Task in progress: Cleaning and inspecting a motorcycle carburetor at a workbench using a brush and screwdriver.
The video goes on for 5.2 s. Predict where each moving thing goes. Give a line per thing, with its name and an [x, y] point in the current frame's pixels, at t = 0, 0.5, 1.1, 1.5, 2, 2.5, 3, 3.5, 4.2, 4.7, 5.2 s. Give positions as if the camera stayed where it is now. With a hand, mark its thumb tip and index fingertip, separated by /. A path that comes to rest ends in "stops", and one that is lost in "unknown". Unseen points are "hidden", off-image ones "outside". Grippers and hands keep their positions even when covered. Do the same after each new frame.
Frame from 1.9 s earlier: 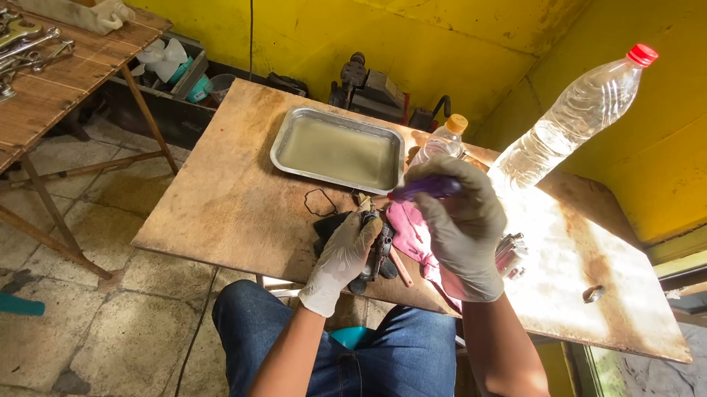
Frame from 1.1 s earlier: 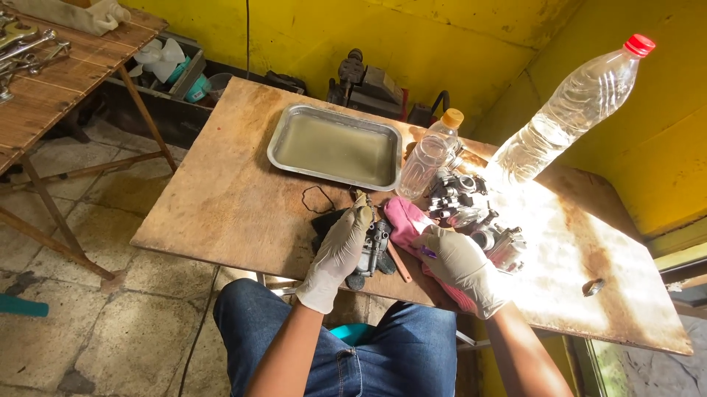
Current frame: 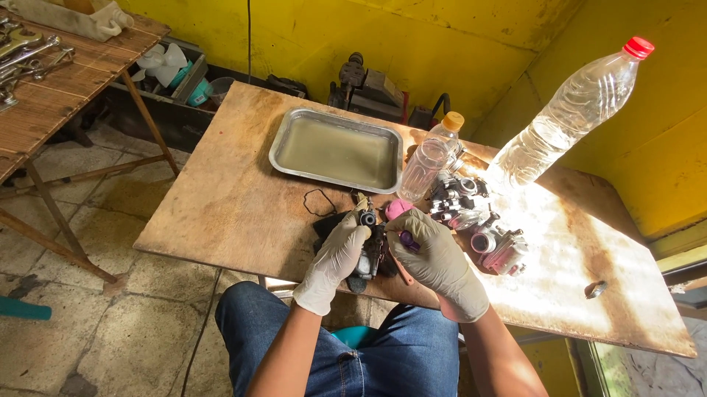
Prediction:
purple-handled screwdriver: [408, 240] [421, 235] [411, 235] [400, 230] [396, 228] [403, 220] [437, 220] [427, 226] [415, 202] [412, 194] [418, 217]
left hand: [378, 222]/[376, 199] [373, 239]/[370, 216] [388, 232]/[374, 209] [398, 238]/[378, 213] [396, 242]/[374, 201] [399, 239]/[377, 194] [373, 243]/[379, 202] [375, 243]/[379, 202] [403, 236]/[378, 190] [403, 239]/[378, 194] [396, 243]/[374, 206]
right hand: [389, 235]/[389, 229] [400, 228]/[400, 229] [392, 232]/[392, 230] [385, 231]/[386, 230] [382, 235]/[383, 233] [384, 234]/[385, 224] [464, 216]/[465, 205] [450, 224]/[452, 214] [424, 171]/[411, 172] [417, 166]/[426, 148] [397, 218]/[407, 207]

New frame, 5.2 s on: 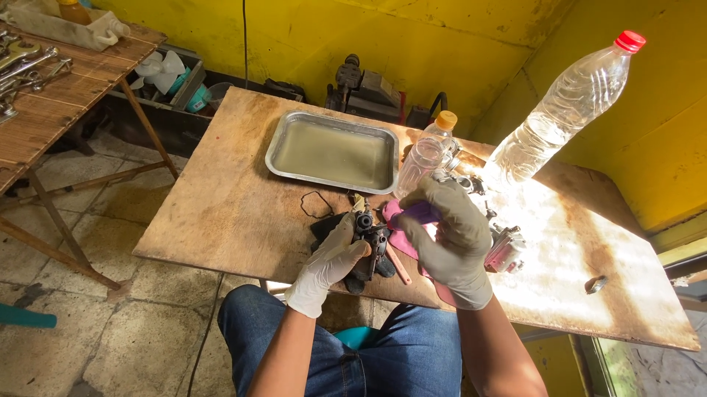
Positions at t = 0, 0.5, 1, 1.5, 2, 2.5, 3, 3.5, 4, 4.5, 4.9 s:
left hand: [393, 243]/[371, 206] [346, 217]/[350, 203] [361, 221]/[367, 202] [367, 225]/[374, 210] [366, 220]/[366, 198] [370, 222]/[367, 196] [374, 220]/[375, 198] [370, 220]/[369, 197] [364, 221]/[362, 199] [364, 222]/[361, 199] [366, 219]/[367, 199]
right hand: [390, 217]/[400, 205] [390, 218]/[393, 206] [396, 218]/[402, 202] [399, 214]/[408, 192] [404, 212]/[419, 185] [429, 215]/[443, 175] [408, 219]/[426, 181] [394, 236]/[420, 194] [397, 225]/[415, 184] [409, 228]/[418, 187] [423, 225]/[424, 185]

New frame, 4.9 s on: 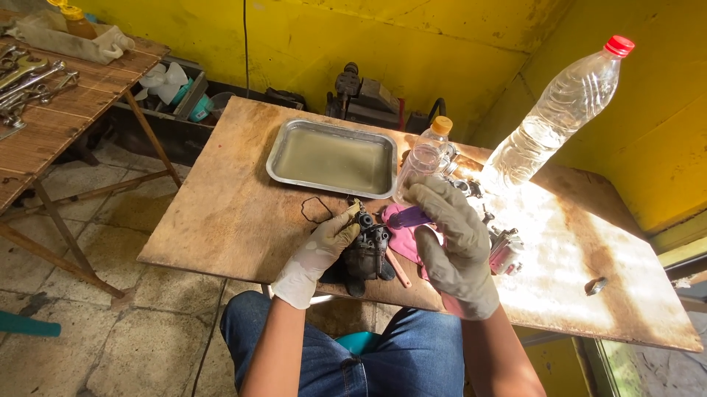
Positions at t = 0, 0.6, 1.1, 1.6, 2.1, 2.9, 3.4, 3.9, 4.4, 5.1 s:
right hand: [414, 227]/[415, 188] [411, 220]/[416, 186] [404, 225]/[409, 192] [409, 226]/[419, 195] [405, 221]/[420, 180] [403, 219]/[412, 185] [405, 216]/[423, 174] [420, 217]/[427, 177] [407, 215]/[428, 165] [419, 219]/[425, 177]

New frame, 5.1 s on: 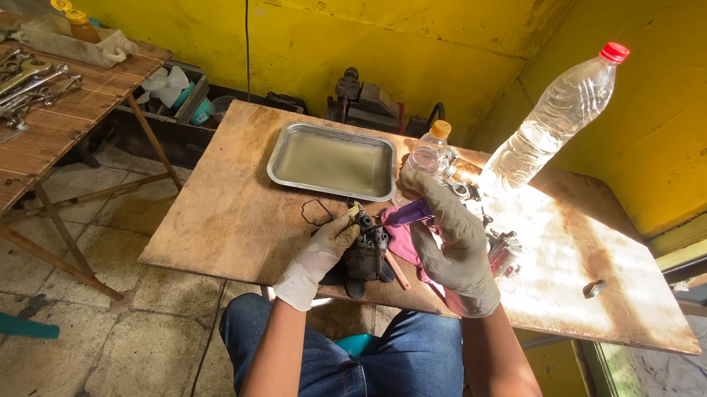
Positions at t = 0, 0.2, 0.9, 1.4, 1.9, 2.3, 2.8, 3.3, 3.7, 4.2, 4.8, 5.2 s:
purple-handled screwdriver: [404, 214] [404, 210] [405, 213] [407, 211] [408, 204] [409, 204] [409, 203] [408, 202] [409, 201] [389, 206] [404, 191] [400, 195]
right hand: [416, 221]/[421, 179] [397, 211]/[408, 179] [403, 210]/[408, 169] [397, 213]/[408, 177] [416, 213]/[415, 160] [409, 200]/[430, 169] [409, 188]/[423, 171] [407, 189]/[418, 176] [406, 198]/[410, 166] [401, 173]/[403, 200] [445, 159]/[416, 172] [403, 192]/[398, 157]

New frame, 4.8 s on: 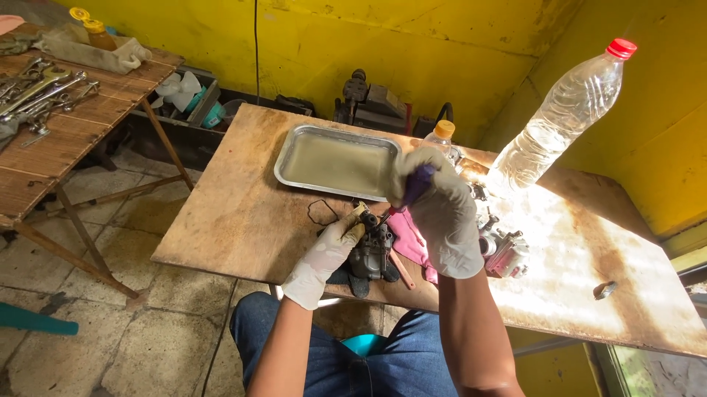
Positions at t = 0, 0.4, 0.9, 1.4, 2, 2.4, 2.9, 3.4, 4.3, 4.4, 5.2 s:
purple-handled screwdriver: [410, 193] [405, 196] [402, 193] [405, 199] [394, 208] [405, 206] [413, 202] [407, 203] [396, 205] [397, 203] [404, 213]
left hand: [358, 217]/[364, 210] [372, 227]/[371, 211] [382, 224]/[384, 203] [361, 221]/[367, 206] [372, 225]/[371, 211] [368, 222]/[370, 209] [372, 225]/[372, 217] [372, 224]/[373, 216] [371, 223]/[373, 218] [373, 222]/[376, 218] [363, 217]/[373, 211]
right hand: [450, 161]/[422, 174] [408, 193]/[404, 158] [401, 190]/[405, 157] [399, 185]/[409, 161] [408, 167]/[410, 176] [452, 159]/[430, 186] [443, 186]/[435, 210] [431, 136]/[453, 185] [410, 167]/[429, 184] [414, 160]/[432, 181] [427, 162]/[440, 200]

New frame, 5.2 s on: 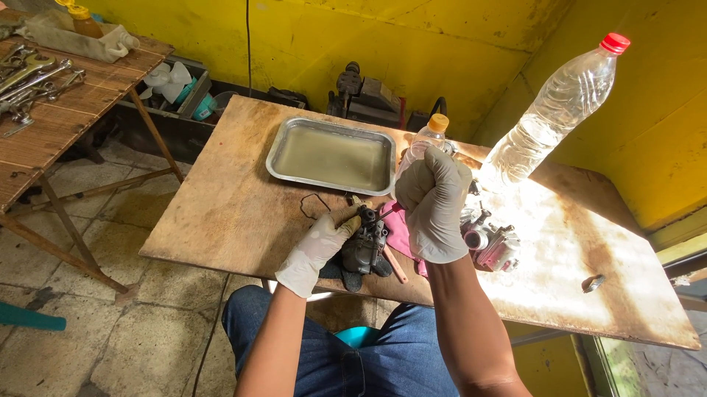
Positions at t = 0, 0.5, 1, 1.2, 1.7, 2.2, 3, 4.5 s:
purple-handled screwdriver: [399, 204] [392, 207] [390, 210] [401, 194] [388, 189] [398, 174] [386, 185] [419, 191]
left hand: [357, 208]/[368, 203] [371, 221]/[369, 205] [367, 217]/[365, 199] [363, 219]/[362, 202] [370, 216]/[371, 201] stops
right hand: [422, 153]/[435, 192] [405, 163]/[416, 195] [420, 178]/[424, 209] [455, 157]/[445, 191] [433, 143]/[422, 175] [418, 168]/[406, 123] [398, 144]/[419, 171] [431, 166]/[424, 183]

